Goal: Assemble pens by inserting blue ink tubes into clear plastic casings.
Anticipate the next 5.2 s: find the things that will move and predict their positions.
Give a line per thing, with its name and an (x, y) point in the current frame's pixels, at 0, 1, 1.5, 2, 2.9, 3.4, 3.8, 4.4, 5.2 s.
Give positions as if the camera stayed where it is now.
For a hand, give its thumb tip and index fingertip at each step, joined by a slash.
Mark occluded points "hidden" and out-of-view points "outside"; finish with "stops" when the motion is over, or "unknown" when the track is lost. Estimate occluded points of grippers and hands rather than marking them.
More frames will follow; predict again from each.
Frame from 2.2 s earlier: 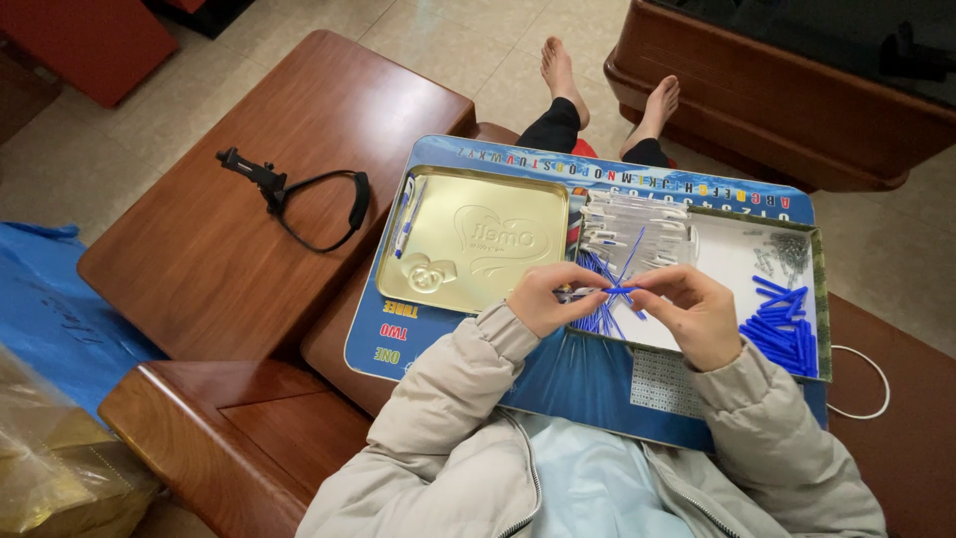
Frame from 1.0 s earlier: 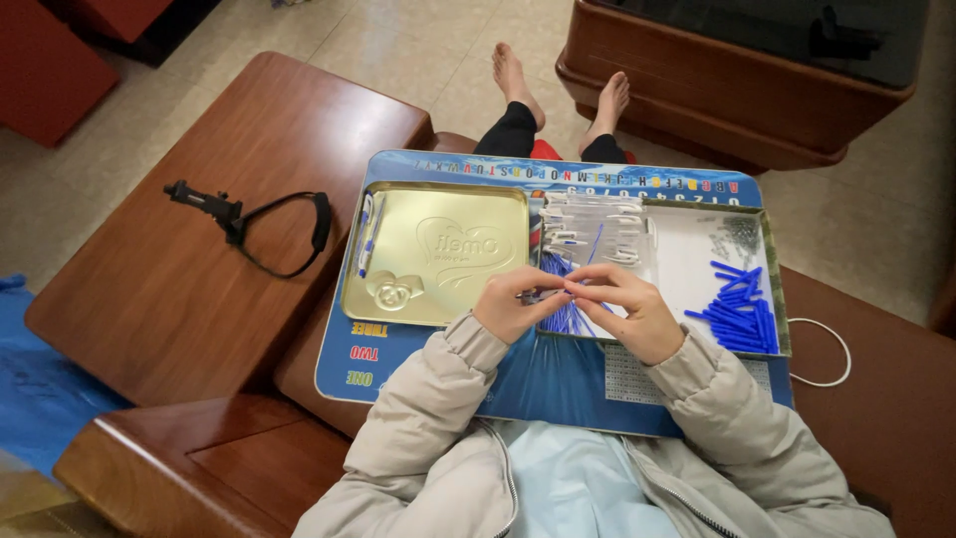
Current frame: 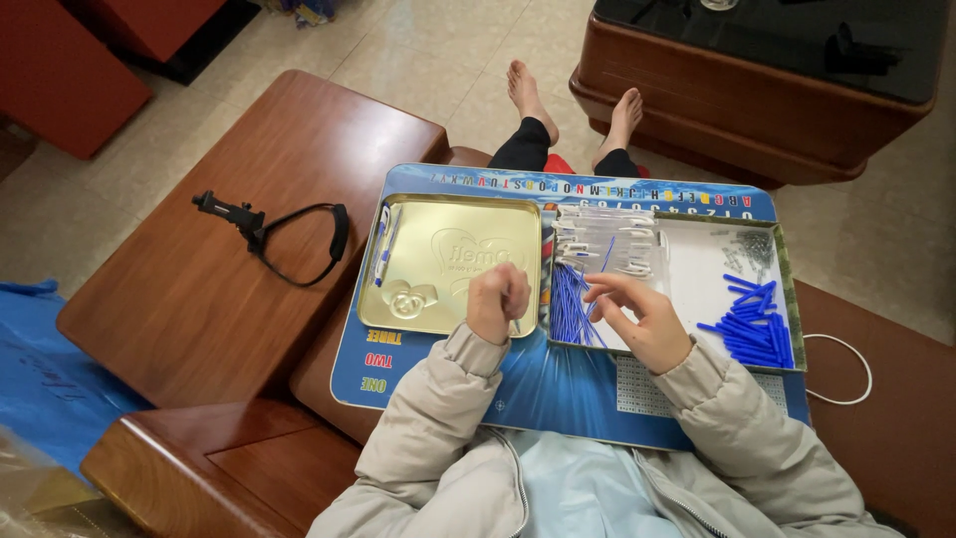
clear pen casing with white clip: (506, 305) (504, 306) (505, 302) (483, 285) (426, 236) (398, 220) (396, 218) (387, 242) (387, 242)
left hand: (501, 261)/(511, 304) (480, 250)/(495, 289) (478, 248)/(496, 277) (474, 237)/(477, 248) (427, 245)/(430, 240) (425, 241)/(402, 229) (428, 241)/(401, 226) (583, 257)/(570, 256) (594, 294)/(586, 279)
right hand: (602, 302)/(587, 276) (601, 301)/(584, 292) (598, 302)/(580, 294) (596, 302)/(579, 294) (595, 299)/(578, 291) (593, 300)/(576, 292) (596, 298)/(580, 290) (643, 236)/(640, 230) (634, 242)/(636, 229)

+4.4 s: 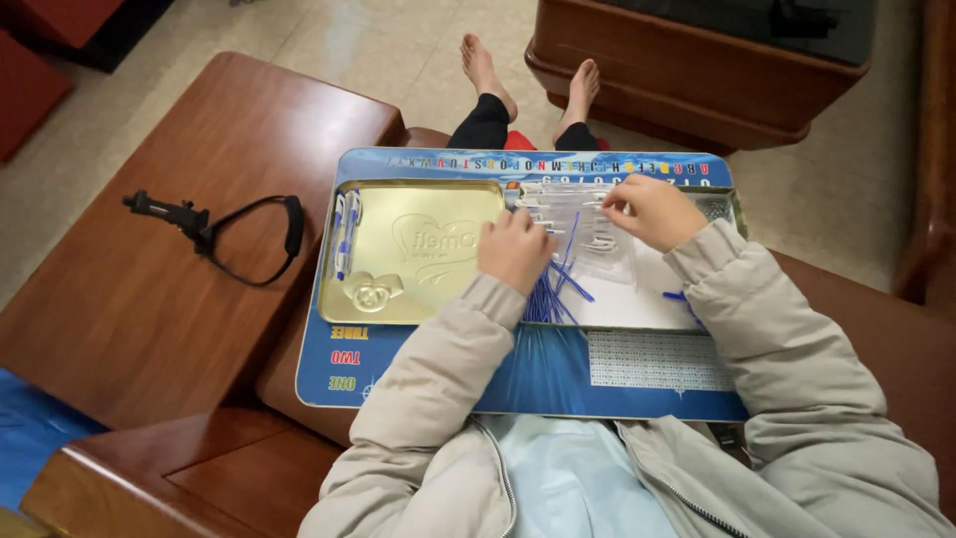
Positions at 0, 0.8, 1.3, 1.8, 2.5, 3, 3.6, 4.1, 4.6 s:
left hand: (551, 237)/(538, 237) (564, 274)/(555, 259) (564, 281)/(558, 269) (569, 283)/(560, 276) (569, 266)/(554, 270) (562, 245)/(557, 247) (570, 244)/(566, 236) stops
right hand: (610, 212)/(606, 206) (601, 218)/(601, 205) (601, 221)/(602, 208) (600, 221)/(605, 210) (602, 225)/(606, 216) (605, 220)/(603, 211) (670, 207)/(673, 205) (686, 214)/(693, 222) (678, 214)/(679, 213)

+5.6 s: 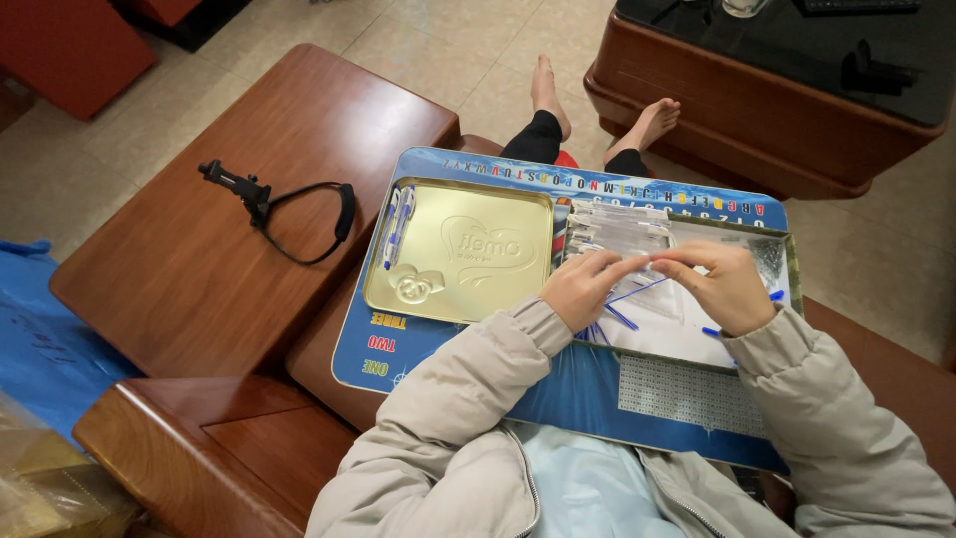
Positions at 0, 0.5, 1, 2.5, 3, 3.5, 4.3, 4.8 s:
clear pen casing with white clip: (620, 271) (603, 243) (607, 255) (609, 272) stops
thin blue ink tube: hidden (617, 307) (655, 292) (687, 251) (690, 249) (663, 261) hidden hidden
left hand: (613, 273)/(646, 260) (598, 253)/(614, 223) (612, 266)/(621, 243) (627, 278)/(621, 266) (621, 274)/(635, 255) (626, 278)/(635, 258) (624, 272)/(629, 256) (622, 273)/(630, 251)
right hand: (655, 262)/(648, 255) (623, 314)/(627, 294) (656, 301)/(651, 289) (742, 234)/(729, 233) (745, 230)/(733, 227) (698, 262)/(683, 238) (731, 335)/(729, 324) (754, 312)/(750, 298)

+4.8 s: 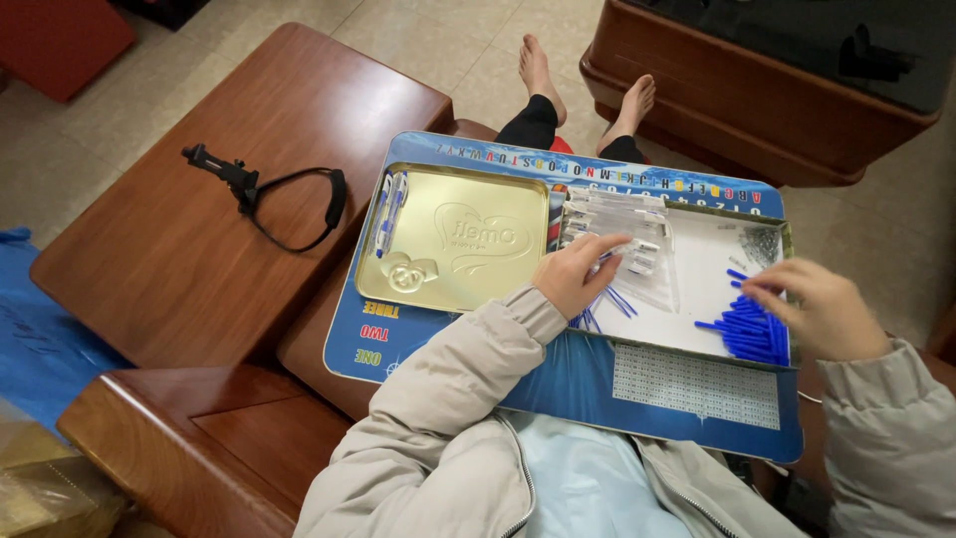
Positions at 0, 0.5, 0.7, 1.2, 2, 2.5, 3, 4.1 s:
short blue pen plunger: (742, 278) (648, 263) (653, 262) (650, 265) (650, 263) (646, 264) (645, 266) (631, 271)
left hand: (619, 260)/(627, 238) (625, 269)/(633, 257) (627, 272)/(634, 261) (629, 276)/(633, 266) (624, 270)/(627, 257) (627, 275)/(630, 262) stops
right hand: (751, 300)/(747, 286) (666, 263)/(663, 254) (676, 259)/(673, 250) (668, 263)/(663, 253) (672, 266)/(668, 254) (668, 267)/(664, 258) (656, 268)/(659, 254) (634, 277)/(635, 266)

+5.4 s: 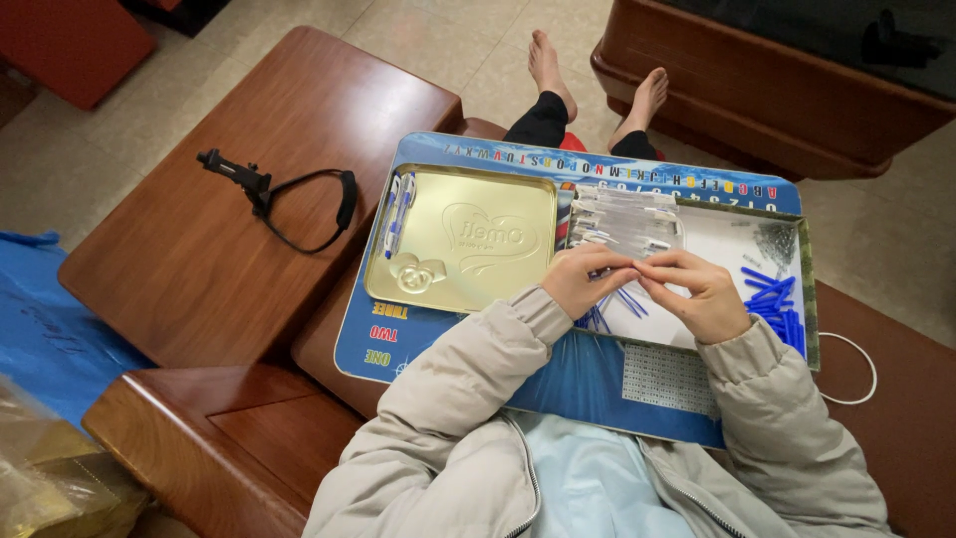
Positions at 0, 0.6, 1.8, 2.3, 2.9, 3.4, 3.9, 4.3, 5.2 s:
clear pen casing with white clip: (603, 272) (586, 250) (550, 265) (550, 264) (520, 240) (479, 230) (458, 224) (421, 210) (419, 203)
short blue pen plunger: hidden (610, 237) (532, 224) (532, 223) (506, 202) hidden hidden hidden hidden
left hand: (637, 271)/(637, 263) (621, 244)/(622, 228) (530, 207)/(562, 210) (529, 201)/(571, 204) (524, 199)/(539, 199) (474, 233)/(474, 234) (452, 235)/(448, 235) (429, 230)/(427, 227) (434, 221)/(420, 214)
right hand: (641, 281)/(637, 267) (660, 264)/(648, 248) (649, 277)/(633, 266) (646, 277)/(630, 266) (647, 276)/(628, 268) (646, 277)/(626, 268) (645, 278)/(627, 268) (642, 280)/(625, 270) (636, 265)/(632, 250)

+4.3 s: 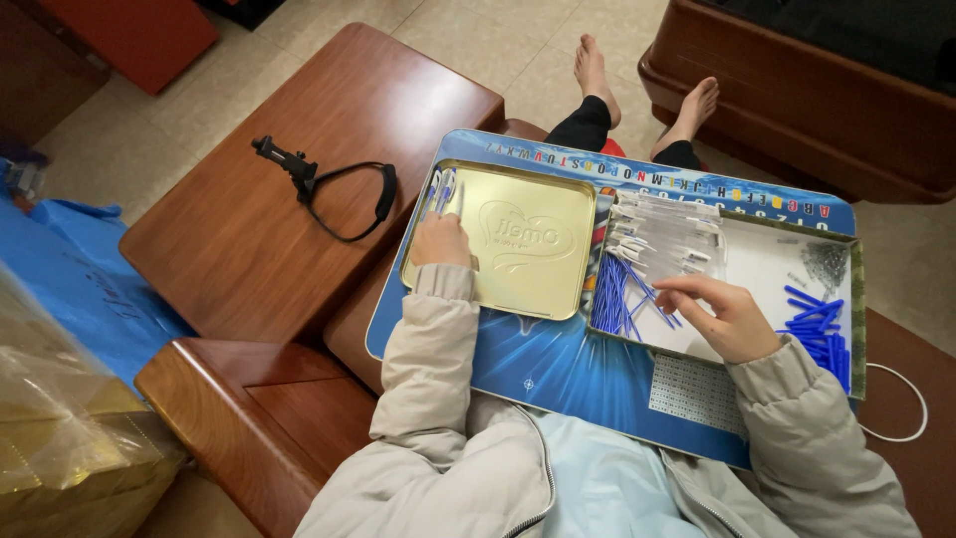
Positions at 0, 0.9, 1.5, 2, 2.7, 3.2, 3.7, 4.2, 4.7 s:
clear pen casing with white clip: hidden hidden (664, 263) (655, 261) (593, 217) (631, 270) (634, 280) (612, 243) (613, 244)
small metal spring: hidden hidden hidden hidden (801, 276) (741, 279) (665, 277) hidden hidden
left hand: (460, 230)/(458, 226) (466, 222)/(452, 213) (601, 193)/(597, 190) (653, 265)/(662, 250) (603, 205)/(612, 198) (646, 267)/(661, 257) (649, 280)/(665, 272) (628, 242)/(637, 221) (626, 244)/(634, 225)
right hand: (675, 295)/(657, 284) (669, 280)/(666, 264) (665, 269)/(671, 260) (670, 269)/(671, 257) (793, 278)/(799, 284) (734, 287)/(737, 274) (667, 286)/(668, 274) (633, 300)/(628, 283) (640, 306)/(644, 292)

